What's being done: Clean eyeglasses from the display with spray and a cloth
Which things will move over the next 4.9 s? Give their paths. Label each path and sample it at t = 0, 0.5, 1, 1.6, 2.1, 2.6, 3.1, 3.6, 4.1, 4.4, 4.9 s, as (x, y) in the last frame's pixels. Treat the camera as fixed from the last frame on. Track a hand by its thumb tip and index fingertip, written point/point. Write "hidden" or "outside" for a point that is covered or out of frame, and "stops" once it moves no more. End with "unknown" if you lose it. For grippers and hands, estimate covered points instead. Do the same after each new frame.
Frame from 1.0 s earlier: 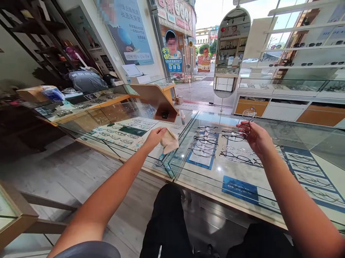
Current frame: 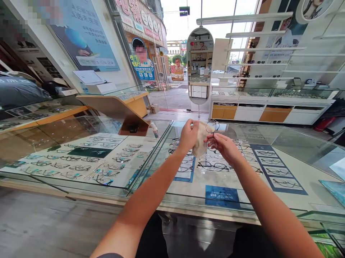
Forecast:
round thin-framed eyeglasses: (212, 133) (208, 135) (207, 135) (206, 137) (206, 136) (206, 137) (206, 140) stops
beige cleaning cloth: (200, 140) (202, 134) (206, 134) (206, 136) (206, 136) (205, 136) (204, 139) (204, 136) (204, 139) stops
left hand: (199, 119)/(196, 128) (201, 125)/(197, 133) (208, 129)/(203, 130) (208, 134)/(210, 131) (208, 131)/(211, 133) (209, 135)/(209, 132) (205, 128)/(206, 133) (209, 137)/(208, 133) (205, 128)/(206, 136) (210, 137)/(207, 135) (204, 129)/(205, 137)
right hand: (213, 135)/(207, 138) (209, 137)/(204, 139) (209, 138)/(203, 141) (209, 139)/(203, 142) (208, 139)/(203, 142) (208, 139)/(203, 144) (207, 141)/(201, 145) (210, 140)/(205, 144) (208, 141)/(204, 146) (211, 139)/(207, 144) (208, 142)/(204, 146)

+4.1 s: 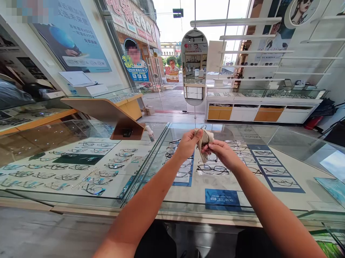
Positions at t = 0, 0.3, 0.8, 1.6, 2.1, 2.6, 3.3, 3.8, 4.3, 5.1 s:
round thin-framed eyeglasses: (205, 143) (207, 141) (206, 143) (206, 142) (205, 141) (206, 141) (217, 133) stops
beige cleaning cloth: (204, 143) (204, 141) (203, 143) (204, 143) (201, 142) (204, 142) (209, 150) (209, 151) (210, 150) (211, 146)
left hand: (204, 131)/(205, 139) (210, 140)/(207, 137) (204, 131)/(204, 140) (205, 131)/(204, 140) (210, 139)/(207, 138) (202, 129)/(205, 137) (212, 137)/(216, 143) (216, 140)/(214, 148) (218, 148)/(219, 146) (221, 145)/(217, 138)
right hand: (208, 144)/(204, 149) (211, 142)/(207, 147) (208, 145)/(204, 150) (208, 145)/(204, 150) (209, 143)/(205, 148) (209, 142)/(204, 147) (220, 133)/(215, 135) stops

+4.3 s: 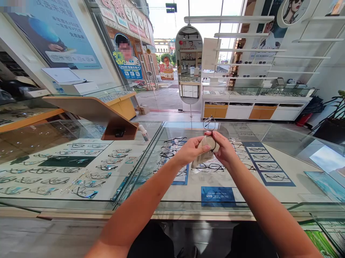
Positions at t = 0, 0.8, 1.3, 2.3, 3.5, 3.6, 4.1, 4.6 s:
left hand: (212, 146)/(214, 144) (215, 144)/(212, 137) (208, 138)/(207, 138) (213, 147)/(213, 144) unknown

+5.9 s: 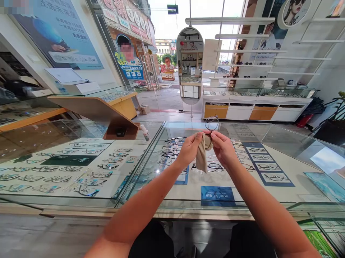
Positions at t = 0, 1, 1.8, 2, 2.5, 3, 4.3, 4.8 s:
round thin-framed eyeglasses: (210, 131) (211, 135) (209, 133) (208, 106) (204, 91) (206, 87) (213, 90) (212, 90)
beige cleaning cloth: (203, 153) (128, 175) (127, 166) stops
left hand: (203, 132)/(209, 136) (131, 153)/(128, 154) (211, 140)/(206, 120) (212, 116)/(201, 95) (204, 104)/(182, 83) (194, 99)/(187, 82) (199, 99)/(193, 89) (198, 99)/(193, 87)
right hand: (211, 134)/(206, 134) (214, 136)/(212, 140) (217, 134)/(215, 140) (221, 112)/(217, 106) (213, 108)/(222, 87) (219, 100)/(223, 84) (224, 100)/(226, 85) (222, 101)/(225, 88)

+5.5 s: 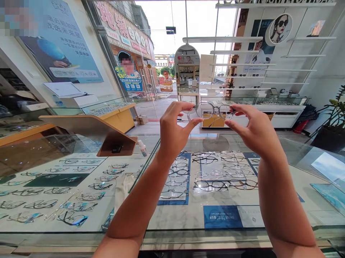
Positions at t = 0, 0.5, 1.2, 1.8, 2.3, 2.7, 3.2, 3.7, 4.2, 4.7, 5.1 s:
round thin-framed eyeglasses: (215, 110) (206, 106) (211, 106) (212, 108) (212, 109) (211, 108) (210, 106) (208, 103) (203, 104) (201, 105) (202, 108)
left hand: (202, 118)/(196, 108) (193, 114)/(185, 102) (198, 115)/(189, 105) (200, 117)/(192, 107) (200, 117)/(194, 107) (197, 116)/(191, 105) (196, 115)/(190, 104) (198, 114)/(187, 98) (196, 114)/(180, 97) (194, 113)/(180, 97) (195, 116)/(180, 101)
right hand: (226, 120)/(227, 108) (219, 117)/(221, 104) (225, 115)/(224, 101) (223, 117)/(223, 103) (223, 118)/(223, 104) (223, 117)/(223, 104) (224, 116)/(224, 102) (223, 113)/(224, 96) (219, 115)/(218, 96) (218, 116)/(219, 98) (233, 105)/(229, 102)

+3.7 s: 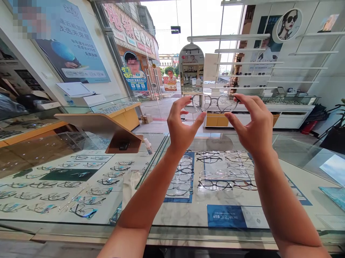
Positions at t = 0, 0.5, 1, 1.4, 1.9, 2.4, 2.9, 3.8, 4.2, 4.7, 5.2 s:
round thin-framed eyeglasses: (214, 102) (209, 103) (207, 104) (208, 107) (208, 104) (208, 104) (209, 104) (211, 104) (212, 105) (221, 130) (225, 146)
left hand: (204, 113)/(193, 97) (202, 113)/(186, 96) (200, 112)/(186, 96) (201, 115)/(186, 100) (203, 114)/(187, 97) (202, 114)/(187, 97) (203, 115)/(187, 96) (204, 115)/(188, 97) (205, 116)/(191, 99) (217, 138)/(213, 114) (214, 146)/(211, 133)
right hand: (229, 113)/(230, 95) (224, 114)/(225, 95) (224, 115)/(225, 97) (239, 105)/(235, 101) (239, 105)/(232, 106) (236, 106)/(232, 109) (236, 105)/(232, 109) (236, 105)/(234, 109) (238, 105)/(235, 109) (231, 133)/(228, 134) (227, 144)/(227, 145)

